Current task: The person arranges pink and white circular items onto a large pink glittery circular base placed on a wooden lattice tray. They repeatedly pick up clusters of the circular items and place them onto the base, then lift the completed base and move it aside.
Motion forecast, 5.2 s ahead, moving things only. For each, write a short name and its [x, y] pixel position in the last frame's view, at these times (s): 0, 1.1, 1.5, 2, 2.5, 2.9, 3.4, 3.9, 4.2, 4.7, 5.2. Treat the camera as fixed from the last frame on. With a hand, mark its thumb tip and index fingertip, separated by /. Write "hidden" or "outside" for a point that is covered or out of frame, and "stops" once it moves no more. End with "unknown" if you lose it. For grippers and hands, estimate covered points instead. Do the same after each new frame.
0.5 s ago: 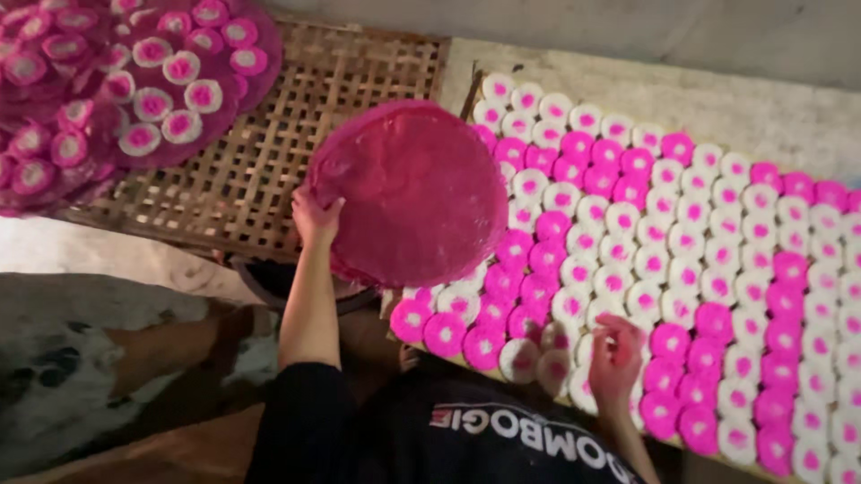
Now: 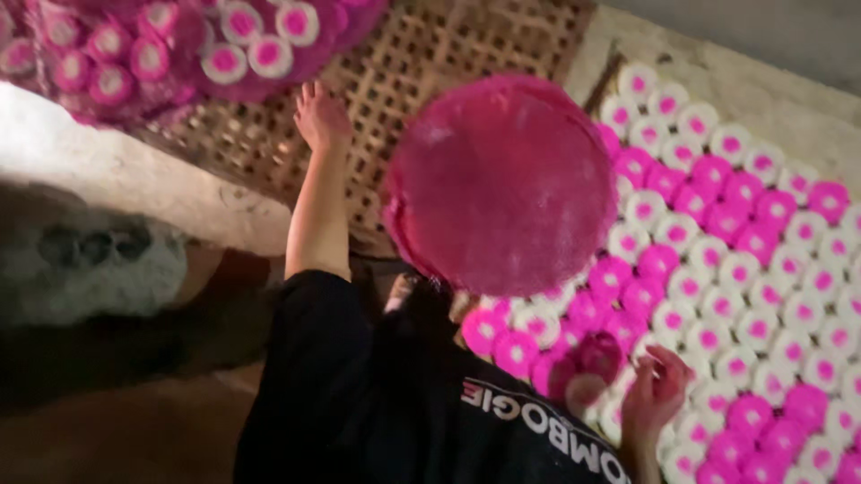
pink mesh sheet with white pink-centered discs: [256, 40] [312, 82] [314, 89] [478, 111] outside outside outside outside outside outside outside
white disc with pink center: hidden [377, 82] [367, 78] [511, 100] outside outside outside outside outside outside outside
left hand: [339, 105]/[323, 86] [271, 96]/[254, 71] [261, 93]/[254, 84] [385, 37]/[384, 35] [850, 311]/[856, 301] outside outside outside outside outside outside
right hand: [647, 359]/[653, 350] [406, 93]/[420, 73] [390, 79]/[395, 74] [543, 139]/[554, 121] outside outside outside outside outside outside outside

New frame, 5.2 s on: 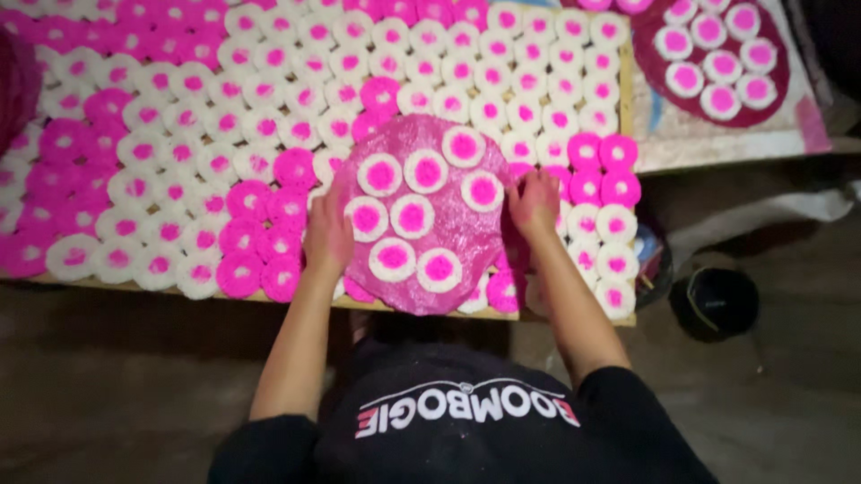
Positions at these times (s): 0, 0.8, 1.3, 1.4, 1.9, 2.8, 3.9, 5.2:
stack of round pink mesh sheets: [13, 87] [13, 87] [13, 87] [13, 87] [13, 87] [19, 147] outside outside
pink mesh sheet with white pink-centered discs: [421, 212] [229, 268] outside outside outside outside stops
left hand: [343, 219]/[335, 190] [176, 235]/[176, 201] outside outside outside outside outside outside
right hand: [510, 188]/[523, 183] [395, 210]/[399, 208] outside outside outside outside outside [148, 315]/[161, 309]

